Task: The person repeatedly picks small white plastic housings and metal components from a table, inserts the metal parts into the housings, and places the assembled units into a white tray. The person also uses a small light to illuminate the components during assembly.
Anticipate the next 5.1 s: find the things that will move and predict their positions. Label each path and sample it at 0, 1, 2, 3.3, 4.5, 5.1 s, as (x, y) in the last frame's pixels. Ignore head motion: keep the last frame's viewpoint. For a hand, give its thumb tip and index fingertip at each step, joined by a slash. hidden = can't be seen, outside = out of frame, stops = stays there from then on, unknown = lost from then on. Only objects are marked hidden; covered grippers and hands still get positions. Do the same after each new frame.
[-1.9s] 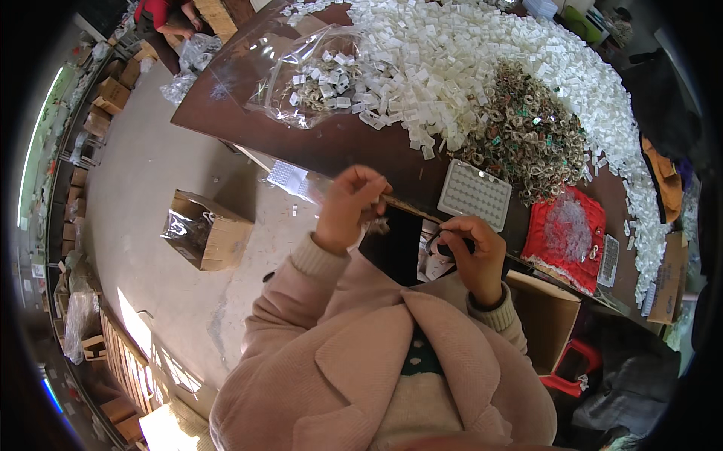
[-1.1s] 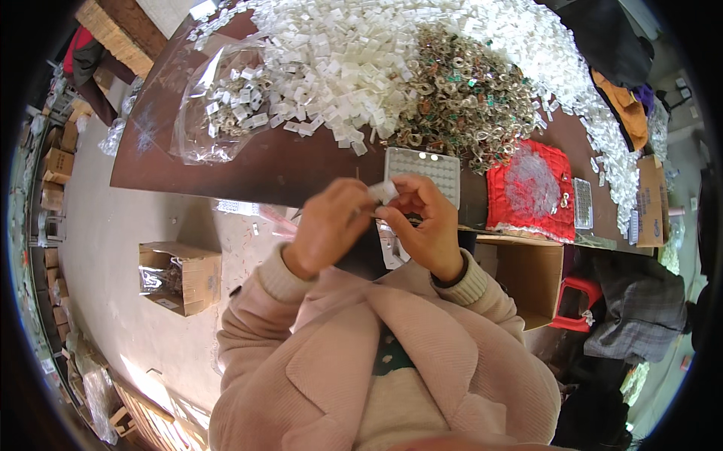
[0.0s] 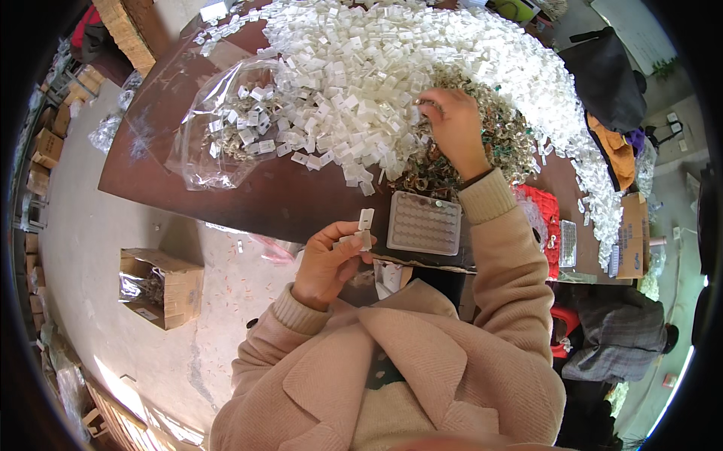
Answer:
small white hinged plastic housing: (365, 229) (390, 241) (388, 247) (383, 232) (394, 227) (405, 236)
silver button battery: hidden (448, 207) (448, 207) (448, 207) (443, 207) (419, 243)
left hand: (355, 237)/(360, 228) (394, 253)/(383, 237) (391, 262)/(387, 240) (376, 250)/(370, 240) (382, 237)/(382, 230) (392, 245)/(392, 238)
right hand: (424, 105)/(423, 98) (422, 258)/(421, 241) (412, 258)/(414, 250) (394, 263)/(400, 249) (444, 210)/(443, 202) (416, 253)/(415, 239)

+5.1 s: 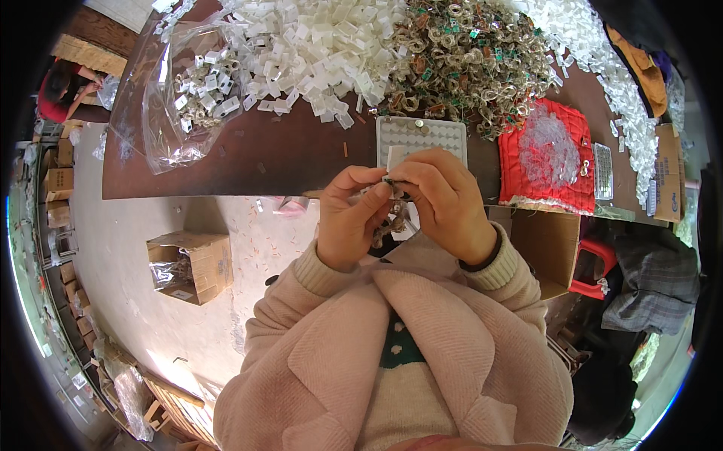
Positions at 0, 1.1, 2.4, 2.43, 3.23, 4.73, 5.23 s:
small white hinged plastic housing: (394, 169) (385, 184) (377, 185) (377, 185) (371, 185) (417, 201) (413, 197)
coiled LED wire with circuit board: (390, 220) (388, 223) (387, 236) (387, 235) (384, 229) (412, 237) (409, 235)
left hand: (379, 182)/(378, 174) (370, 183)/(373, 173) (365, 181)/(381, 166) (365, 181)/(381, 166) (354, 184)/(367, 172) (405, 199)/(414, 201) (396, 193)/(401, 187)
right hand: (408, 189)/(399, 172) (399, 183)/(397, 172) (391, 194)/(387, 185) (390, 195)/(387, 185) (383, 199)/(380, 187) (519, 180)/(518, 164) (480, 172)/(475, 156)

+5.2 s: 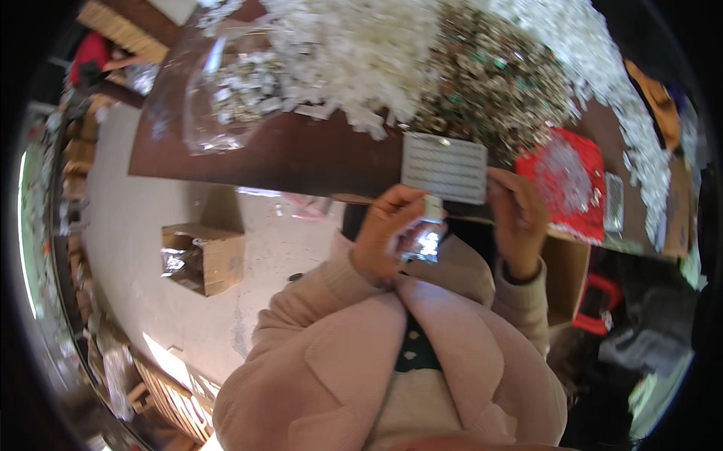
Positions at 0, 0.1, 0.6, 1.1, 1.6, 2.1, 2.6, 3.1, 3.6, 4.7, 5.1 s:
small white hinged plastic housing: (433, 209) (423, 209) (415, 206) (408, 208) (270, 106) hidden hidden hidden hidden hidden hidden
coiled LED wire with circuit board: (426, 244) (420, 246) (415, 240) (401, 239) hidden hidden hidden hidden hidden hidden hidden
clear plastic bag of assembled lights: (235, 90) (235, 90) (235, 90) (235, 90) (235, 90) (212, 66) (212, 76) (217, 86) (226, 89) stops
small white hinged plastic housing: hidden hidden hidden hidden hidden hidden hidden hidden (311, 133) (378, 168) (365, 173)
left hand: (418, 203)/(423, 199) (407, 204)/(412, 197) (400, 201)/(403, 195) (392, 200)/(391, 193) (270, 108)/(262, 99) (209, 86)/(206, 86) (228, 99)/(228, 95) (272, 128)/(241, 87) (318, 146)/(315, 131) (379, 181)/(387, 163) (363, 181)/(372, 165)
right hand: (496, 192)/(492, 176) (468, 198)/(465, 185) (432, 203)/(428, 195) (429, 205)/(422, 191) (441, 203)/(436, 187) (411, 150)/(403, 139) (293, 105)/(288, 91) (320, 122)/(314, 103) (414, 162)/(409, 138) (420, 168)/(419, 151) (462, 49)/(458, 38)

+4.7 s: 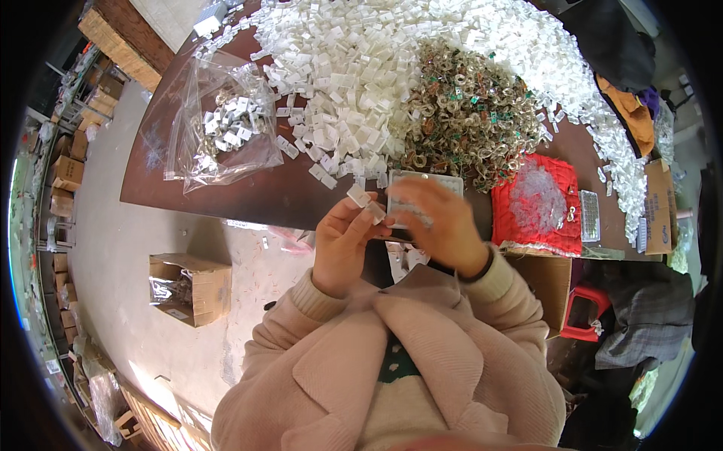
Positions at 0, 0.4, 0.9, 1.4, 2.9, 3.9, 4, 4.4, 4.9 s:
small white hinged plastic housing: (366, 203) (354, 208) (367, 213) (381, 215) (375, 230) (375, 216) (375, 218) (368, 214) (355, 206)
coiled LED wire with circuit board: hidden hidden (441, 117) (398, 212) (403, 247) (423, 244) (424, 241) (389, 238) (373, 248)
left hand: (367, 214)/(374, 198) (352, 215)/(360, 200) (368, 226)/(375, 206) (384, 236)/(383, 206) (385, 245)/(375, 227) (383, 237)/(366, 227) (382, 238)/(365, 228) (370, 235)/(355, 223) (350, 221)/(344, 212)
right hand: (404, 202)/(402, 186) (440, 88)/(436, 78) (437, 125)/(443, 119) (415, 223)/(403, 207) (400, 247)/(399, 231) (402, 238)/(408, 225) (404, 236)/(413, 225) (391, 240)/(404, 226) (441, 203)/(439, 187)

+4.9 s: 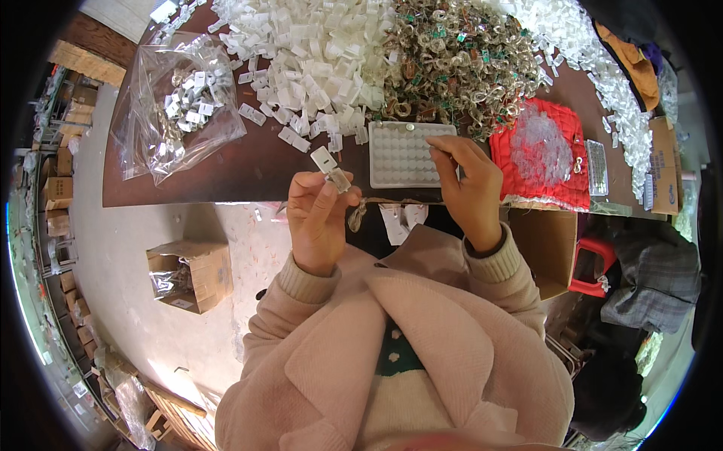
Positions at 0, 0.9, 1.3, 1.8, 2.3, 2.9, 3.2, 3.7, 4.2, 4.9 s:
small white hinged plastic housing: (331, 169) (358, 161) (370, 164) (366, 169) (362, 168) (356, 165) (355, 162) (365, 169) (359, 177) (370, 192)
coiled LED wire with circuit board: (357, 214) (372, 213) (379, 216) (371, 226) (368, 224) (360, 215) (358, 213) (372, 217) (360, 232) (364, 234)
silver button battery: (410, 127) (407, 125) (369, 174) hidden hidden hidden hidden hidden hidden hidden
left hand: (327, 187)/(320, 177) (348, 179)/(346, 167) (364, 184)/(358, 169) (354, 187)/(352, 175) (347, 182)/(349, 173) (342, 176)/(346, 172) (345, 172)/(343, 168) (349, 181)/(351, 176) (347, 189)/(344, 179) (351, 190)/(356, 186)
right hand: (432, 155)/(428, 137) (412, 130)/(415, 121) (390, 193)/(382, 170) (391, 180)/(391, 155) (379, 185)/(368, 167) (393, 133)/(389, 123) (394, 136)/(389, 125) (395, 171)/(389, 163) (376, 188)/(368, 177) (374, 185)/(375, 169)

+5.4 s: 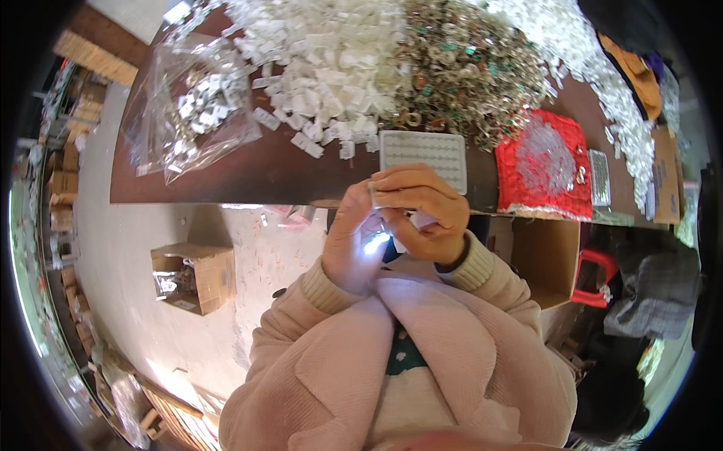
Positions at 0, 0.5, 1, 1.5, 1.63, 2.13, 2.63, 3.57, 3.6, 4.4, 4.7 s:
small white hinged plastic housing: (374, 194) (398, 203) (407, 204) (433, 208) (422, 208) (407, 206) (364, 186) (362, 182) (361, 184) hidden hidden
coiled LED wire with circuit board: (376, 240) (394, 247) (401, 242) (431, 244) (422, 242) (406, 241) (370, 219) (396, 170) (395, 174) hidden hidden
left hand: (355, 195)/(376, 180) (383, 195)/(393, 198) (391, 189)/(398, 202) (415, 202)/(418, 192) (406, 205)/(410, 194) (393, 206)/(391, 196) (349, 187)/(362, 168) (391, 180)/(385, 148) (391, 181)/(385, 151) (350, 171)/(343, 162) (312, 132)/(304, 125)
right hand: (385, 209)/(380, 199) (477, 201)/(477, 184) (530, 193)/(534, 188) (468, 195)/(468, 189) (439, 200)/(440, 193) (425, 199)/(421, 195) (438, 135)/(431, 126) (414, 169)/(385, 144) (411, 169)/(384, 144) (404, 194)/(396, 179) (409, 188)/(405, 182)

